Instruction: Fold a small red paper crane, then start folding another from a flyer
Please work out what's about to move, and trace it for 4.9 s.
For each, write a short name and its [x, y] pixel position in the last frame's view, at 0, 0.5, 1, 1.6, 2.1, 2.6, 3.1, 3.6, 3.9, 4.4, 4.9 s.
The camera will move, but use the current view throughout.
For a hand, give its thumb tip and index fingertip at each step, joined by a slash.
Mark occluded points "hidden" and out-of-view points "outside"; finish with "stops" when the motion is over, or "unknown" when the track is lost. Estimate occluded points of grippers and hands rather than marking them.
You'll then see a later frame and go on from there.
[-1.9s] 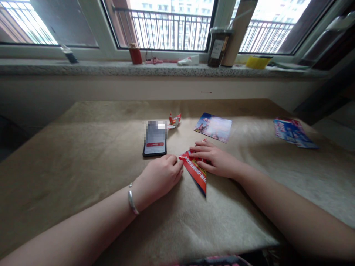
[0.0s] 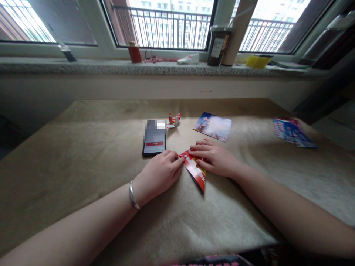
left hand: [183, 167]/[186, 162] [184, 166]/[186, 162] [184, 167]/[188, 161] [184, 168]/[189, 161] [186, 169]/[191, 160] [187, 173]/[192, 160] [188, 173]/[193, 160] [190, 177]/[196, 159] [190, 181]/[199, 163] stops
right hand: [196, 161]/[188, 156] [196, 161]/[187, 155] [196, 161]/[187, 156] [196, 162]/[189, 159] [196, 163]/[193, 161] [199, 161]/[199, 164] [206, 164]/[203, 168] [207, 164]/[207, 168] [206, 161]/[207, 164] [207, 159]/[206, 157] [208, 159]/[206, 157]

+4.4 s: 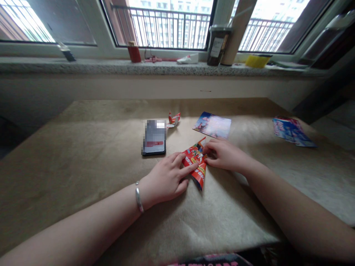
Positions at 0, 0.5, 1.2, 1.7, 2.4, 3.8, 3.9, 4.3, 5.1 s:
right hand: [206, 159]/[205, 156] [207, 158]/[206, 157] [207, 154]/[206, 155] [208, 151]/[207, 153] [207, 148]/[208, 148] [209, 142]/[210, 142] [209, 140]/[210, 141] [210, 137]/[211, 139] [202, 163]/[200, 156]

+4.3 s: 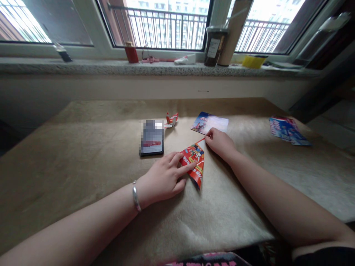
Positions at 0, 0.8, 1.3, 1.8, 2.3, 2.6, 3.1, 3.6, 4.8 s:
red and blue square flyer: [195, 160] [193, 160] [193, 162] [193, 158] [191, 157] [191, 156] [186, 152] stops
left hand: [186, 179]/[198, 163] [184, 179]/[196, 162] [184, 179]/[188, 160] [189, 192]/[204, 180] [189, 196]/[200, 189] [191, 192]/[196, 188] [181, 169]/[187, 166] [182, 169]/[191, 163] [182, 169]/[189, 162]
right hand: [206, 137]/[207, 138] [198, 162]/[196, 155] [202, 162]/[199, 161] [202, 161]/[200, 162] [204, 161]/[197, 159] [204, 161]/[201, 157] [201, 161]/[195, 162] [195, 161]/[189, 158] [192, 161]/[188, 163]

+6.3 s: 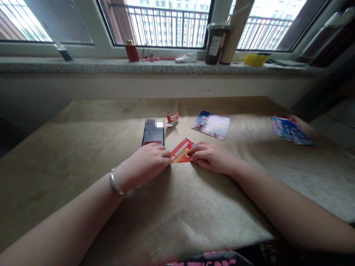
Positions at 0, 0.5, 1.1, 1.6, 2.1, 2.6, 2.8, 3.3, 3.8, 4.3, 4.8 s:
left hand: [170, 163]/[170, 166] [165, 162]/[165, 168] [161, 162]/[159, 170] [157, 163]/[158, 171] [160, 161]/[159, 166] [178, 168]/[188, 161] [178, 168]/[187, 161] [177, 167]/[183, 161] [179, 168]/[187, 159] stops
right hand: [195, 161]/[191, 164] [195, 161]/[191, 164] [196, 161]/[192, 164] [196, 161]/[192, 165] [197, 161]/[192, 164] [191, 159]/[186, 162] [193, 159]/[191, 161] [197, 157]/[191, 158] [197, 156]/[192, 158] [204, 155]/[200, 159] [214, 154]/[209, 158]

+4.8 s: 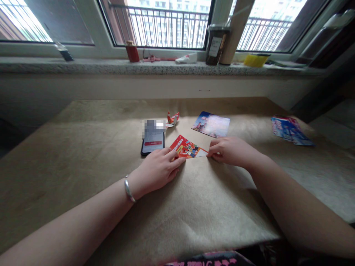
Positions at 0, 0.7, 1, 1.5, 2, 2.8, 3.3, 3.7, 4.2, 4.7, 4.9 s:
red and blue square flyer: [185, 149] [186, 149] [186, 149] [188, 147] [188, 148] [188, 148] [191, 145] [189, 150] [197, 141] [191, 143] [191, 145]
left hand: [179, 169]/[186, 160] [179, 168]/[186, 160] [179, 169]/[186, 160] [180, 172]/[187, 160] [177, 163]/[172, 165] [173, 161]/[177, 158] [173, 160]/[174, 158] [174, 157]/[173, 157] [174, 160]/[175, 158] [174, 161]/[182, 142] [176, 164]/[185, 143]
right hand: [214, 154]/[209, 159] [222, 153]/[216, 158] [222, 153]/[218, 157] [204, 149]/[201, 144] [202, 151]/[199, 143] [199, 154]/[198, 142] [203, 147]/[205, 144] [203, 146]/[198, 143] [209, 140]/[209, 142] [206, 149]/[209, 153] [205, 155]/[210, 157]

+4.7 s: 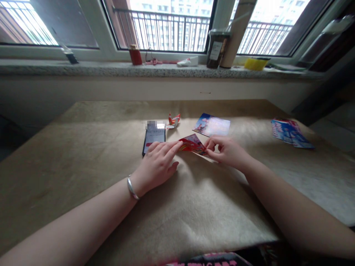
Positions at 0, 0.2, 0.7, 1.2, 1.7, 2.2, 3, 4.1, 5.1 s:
red and blue square flyer: [192, 145] [192, 146] [190, 150] [193, 146] [193, 146] [193, 149] [196, 157] [193, 158] [194, 149]
left hand: [176, 162]/[183, 144] [178, 164]/[186, 144] [181, 170]/[192, 155] [180, 171]/[194, 160] [180, 171]/[193, 161] [178, 162]/[184, 159] [174, 158]/[172, 161] [173, 161]/[170, 163] [171, 157]/[169, 159]
right hand: [206, 151]/[209, 154] [205, 156]/[210, 158] [200, 161]/[200, 156] [197, 162]/[195, 151] [198, 159]/[199, 159] [204, 145]/[207, 148] [216, 147]/[219, 149] [214, 161]/[197, 158] [214, 153]/[216, 158]

